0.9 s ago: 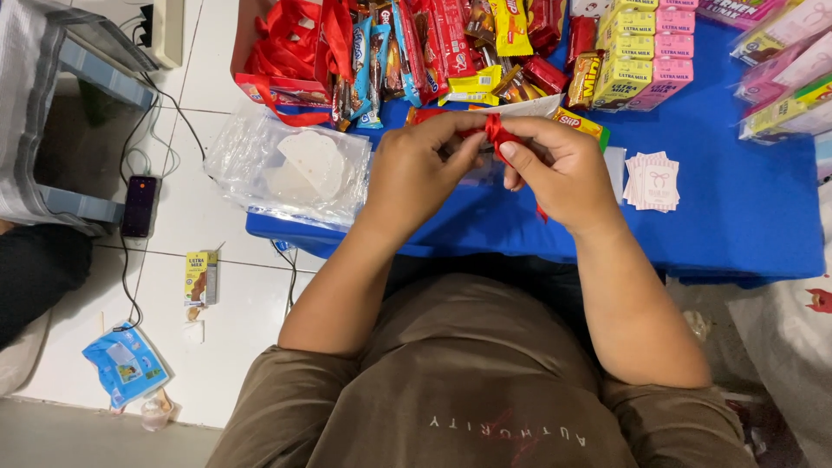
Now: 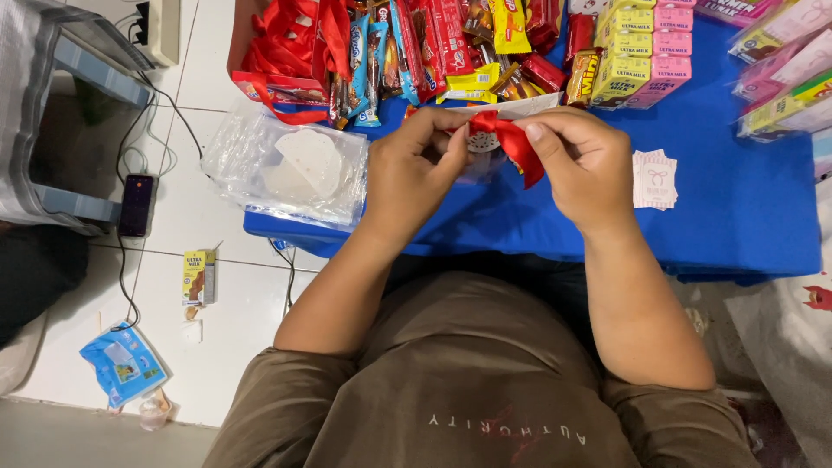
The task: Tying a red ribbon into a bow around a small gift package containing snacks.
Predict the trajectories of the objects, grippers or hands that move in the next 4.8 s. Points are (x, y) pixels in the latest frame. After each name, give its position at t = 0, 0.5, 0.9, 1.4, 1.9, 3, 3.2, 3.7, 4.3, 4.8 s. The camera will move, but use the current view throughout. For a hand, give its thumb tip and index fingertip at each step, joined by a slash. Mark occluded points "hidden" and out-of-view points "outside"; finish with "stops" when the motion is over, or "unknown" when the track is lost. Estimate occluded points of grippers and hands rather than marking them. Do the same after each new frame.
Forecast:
red satin ribbon: (498, 125) (495, 125) (493, 120) (493, 116) (497, 121) (497, 119) (497, 118) (496, 120) (499, 103) (508, 88)
left hand: (461, 129)/(468, 122) (439, 136)/(444, 130) (457, 117)/(455, 120) (473, 131)/(449, 119) (442, 111)/(451, 116) (430, 121)/(437, 126) (427, 123)/(433, 127) (427, 125)/(431, 130) (466, 89)/(463, 81) (498, 85)/(516, 42)
right hand: (528, 121)/(516, 122) (532, 124)/(531, 116) (524, 128)/(528, 121) (530, 122)/(540, 111) (538, 121)/(549, 110) (553, 111)/(565, 99) (551, 114)/(563, 101) (554, 117)/(566, 102) (556, 72)/(571, 55) (542, 47)/(544, 45)

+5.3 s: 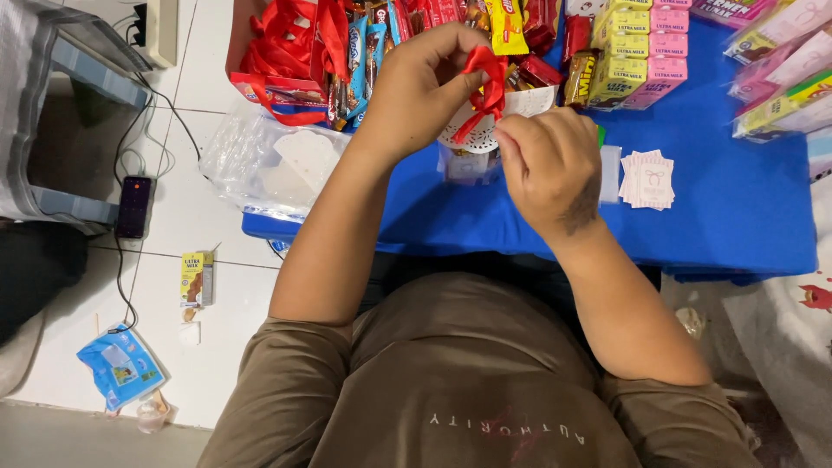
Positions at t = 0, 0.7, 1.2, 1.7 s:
red satin ribbon: (489, 91) (491, 99) (488, 103) (494, 116)
left hand: (480, 73)/(485, 68) (480, 76)/(494, 74) (470, 70)/(495, 51) (453, 130)/(444, 62)
right hand: (501, 125)/(505, 128) (489, 149)/(480, 143) (478, 160)/(467, 142) (526, 170)/(518, 151)

